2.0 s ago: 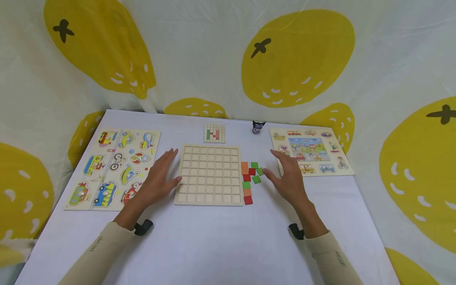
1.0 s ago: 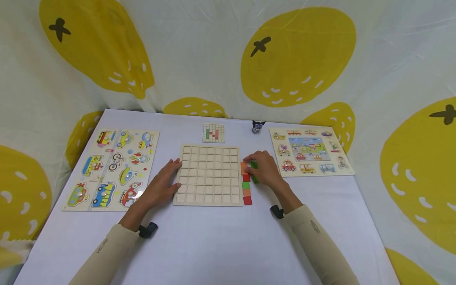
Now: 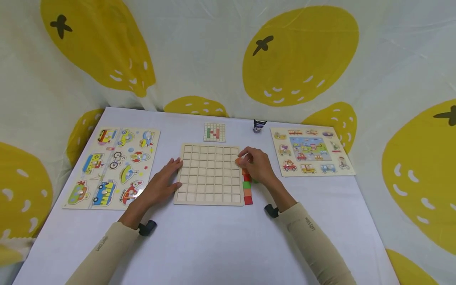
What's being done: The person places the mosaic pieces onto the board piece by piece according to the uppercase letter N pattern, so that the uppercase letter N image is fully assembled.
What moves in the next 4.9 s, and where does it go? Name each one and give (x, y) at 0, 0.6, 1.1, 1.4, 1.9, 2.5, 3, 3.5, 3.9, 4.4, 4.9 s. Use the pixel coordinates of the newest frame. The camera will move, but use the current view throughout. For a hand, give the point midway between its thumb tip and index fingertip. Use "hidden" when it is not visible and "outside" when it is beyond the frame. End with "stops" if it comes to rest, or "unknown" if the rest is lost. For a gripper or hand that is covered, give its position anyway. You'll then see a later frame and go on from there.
orange square tile: (239, 162) (223, 164) (219, 165) stops
orange square tile: (246, 171) (246, 171) (246, 171) (246, 171) (246, 171) (246, 172) (245, 171) (230, 173) (222, 174) stops
right hand: (243, 160) (228, 163) (225, 164) (225, 163) (245, 164) (247, 170) (248, 169) (235, 172) (228, 173) stops

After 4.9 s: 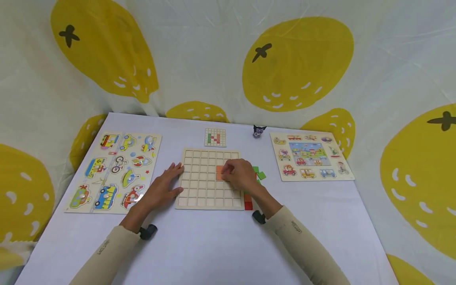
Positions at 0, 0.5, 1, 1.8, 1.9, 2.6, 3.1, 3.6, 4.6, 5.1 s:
orange square tile: (248, 198) (248, 198) (248, 197) (254, 196) (254, 196) (252, 197) (237, 193) (225, 186) (219, 184) (219, 185)
right hand: (227, 176) (244, 178) (253, 194) (258, 196) (258, 197) (256, 196) (243, 192) (231, 186) (225, 185) (236, 189)

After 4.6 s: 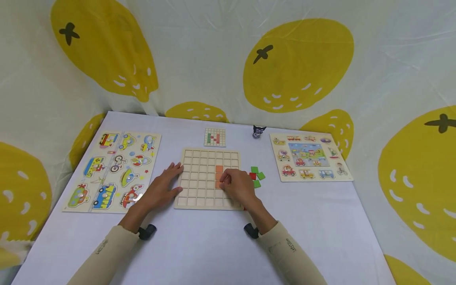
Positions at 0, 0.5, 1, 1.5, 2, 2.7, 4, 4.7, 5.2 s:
red square tile: (247, 206) (247, 206) (247, 206) (247, 207) (249, 208) (239, 200) (219, 194) stops
right hand: (225, 185) (236, 189) (250, 201) (251, 207) (254, 208) (245, 198) (226, 193) (231, 188) (248, 182)

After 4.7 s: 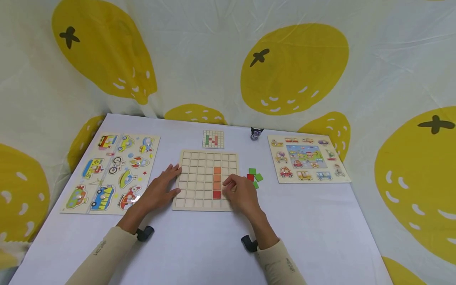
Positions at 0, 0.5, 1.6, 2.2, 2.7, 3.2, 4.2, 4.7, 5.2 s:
red square tile: hidden (243, 183) (245, 183) (237, 184) (225, 187) (214, 186) (208, 186) stops
right hand: (228, 189) (245, 183) (247, 185) (243, 183) (230, 187) (219, 185) (215, 185) (233, 179) (252, 177)

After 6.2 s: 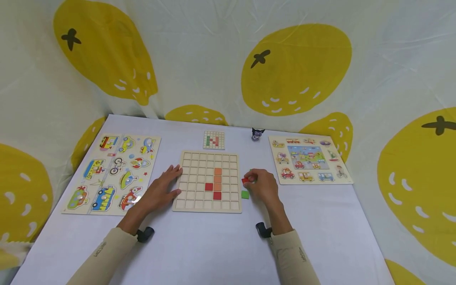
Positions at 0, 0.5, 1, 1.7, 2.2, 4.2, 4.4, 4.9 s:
red square tile: (245, 181) (246, 183) (236, 182) (217, 183) (205, 180) (201, 179) stops
right hand: (249, 182) (250, 182) (240, 179) (223, 181) (211, 178) (250, 170) (256, 171) (253, 173)

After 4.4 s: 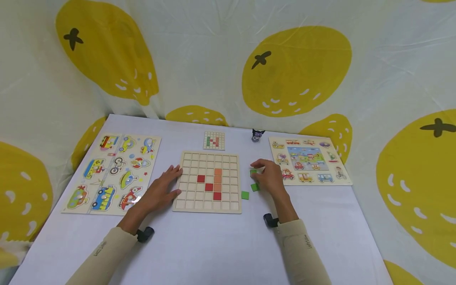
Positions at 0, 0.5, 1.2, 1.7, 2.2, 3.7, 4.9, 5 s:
green square tile: (253, 172) (249, 174) (234, 171) (220, 171) (206, 171) (194, 171) stops
right hand: (256, 171) (253, 174) (240, 169) (226, 168) (212, 169) (202, 170) (247, 193) (248, 195)

